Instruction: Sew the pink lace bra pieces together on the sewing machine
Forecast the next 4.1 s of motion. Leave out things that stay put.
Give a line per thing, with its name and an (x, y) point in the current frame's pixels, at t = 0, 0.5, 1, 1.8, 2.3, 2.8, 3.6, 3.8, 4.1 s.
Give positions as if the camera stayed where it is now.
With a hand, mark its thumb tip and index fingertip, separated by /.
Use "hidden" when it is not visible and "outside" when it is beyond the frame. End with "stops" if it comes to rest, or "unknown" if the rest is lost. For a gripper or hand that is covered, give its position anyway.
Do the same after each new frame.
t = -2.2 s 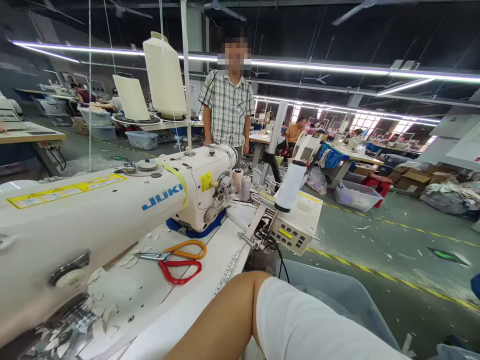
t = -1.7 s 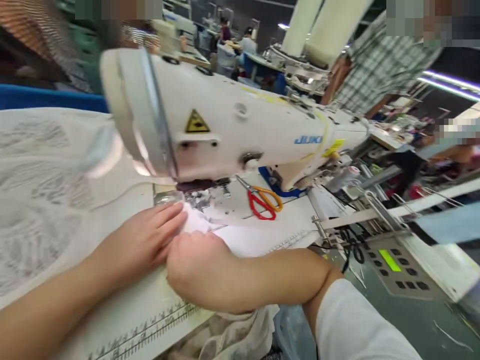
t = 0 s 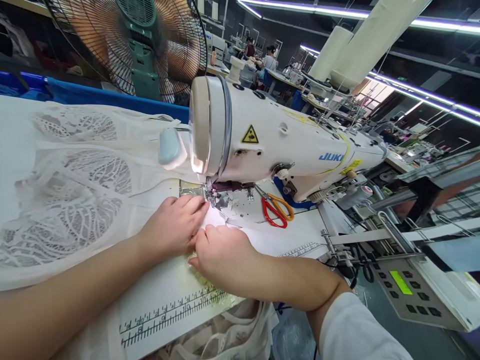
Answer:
pale pink lace bra piece: (79, 228) (85, 224) (87, 219) (91, 217) (113, 214) (116, 213) (102, 210) (97, 211) (91, 212)
left hand: (199, 226)/(206, 209) (197, 225)/(204, 211) (198, 230)/(207, 217) (191, 235)/(210, 231) unknown
right hand: (189, 261)/(204, 249) (188, 257)/(203, 246) (201, 264)/(216, 248) (222, 260)/(218, 236) (222, 265)/(218, 242) (226, 261)/(229, 247) (225, 260)/(227, 248) stops

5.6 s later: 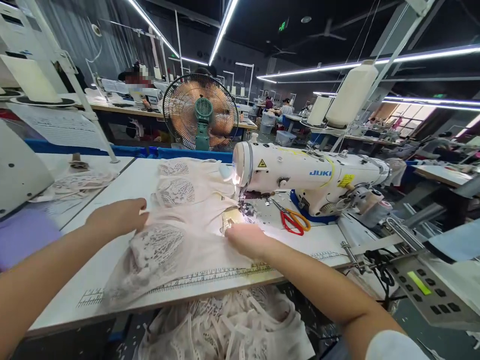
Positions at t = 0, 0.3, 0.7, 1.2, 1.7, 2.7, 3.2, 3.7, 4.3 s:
pale pink lace bra piece: (169, 250) (178, 249) (190, 241) (178, 223) (180, 221) (189, 215) stops
right hand: (234, 239)/(231, 243) (233, 231)/(230, 234) (221, 244)/(216, 232) (232, 242)/(229, 242) (243, 249)/(245, 245) (247, 245)/(249, 238) (247, 245)/(248, 236) (247, 250)/(248, 239) (247, 250)/(248, 237)

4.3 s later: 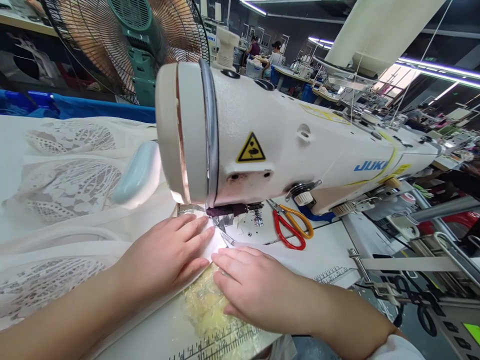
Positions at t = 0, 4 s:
pale pink lace bra piece: (67, 275) (68, 230)
left hand: (207, 256)/(212, 233) (121, 297)/(146, 274)
right hand: (220, 314)/(221, 283) (211, 305)/(202, 288)

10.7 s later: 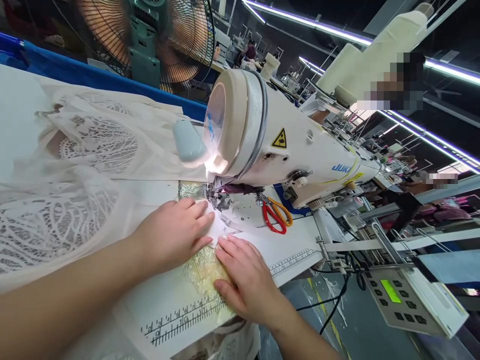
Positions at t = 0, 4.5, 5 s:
pale pink lace bra piece: (56, 225) (206, 188) (249, 218)
left hand: (205, 236)/(204, 225) (193, 214)/(204, 205) unknown
right hand: (214, 283)/(213, 253) (252, 270)/(245, 265) (252, 265)/(244, 260)

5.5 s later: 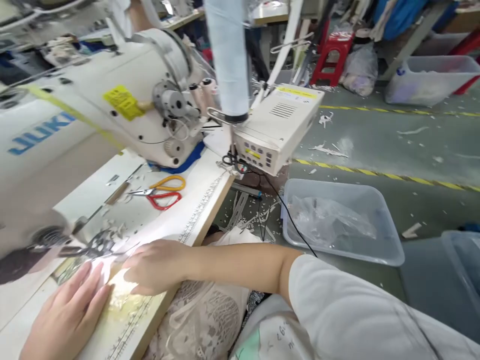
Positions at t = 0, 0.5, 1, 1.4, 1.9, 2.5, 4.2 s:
pale pink lace bra piece: (19, 325) outside outside outside outside outside hidden
right hand: (128, 292)/(137, 284) (129, 308)/(125, 298) (90, 302)/(84, 291) (106, 304)/(112, 294) (105, 303)/(110, 294) (111, 307)/(112, 294) (111, 298)/(112, 292)

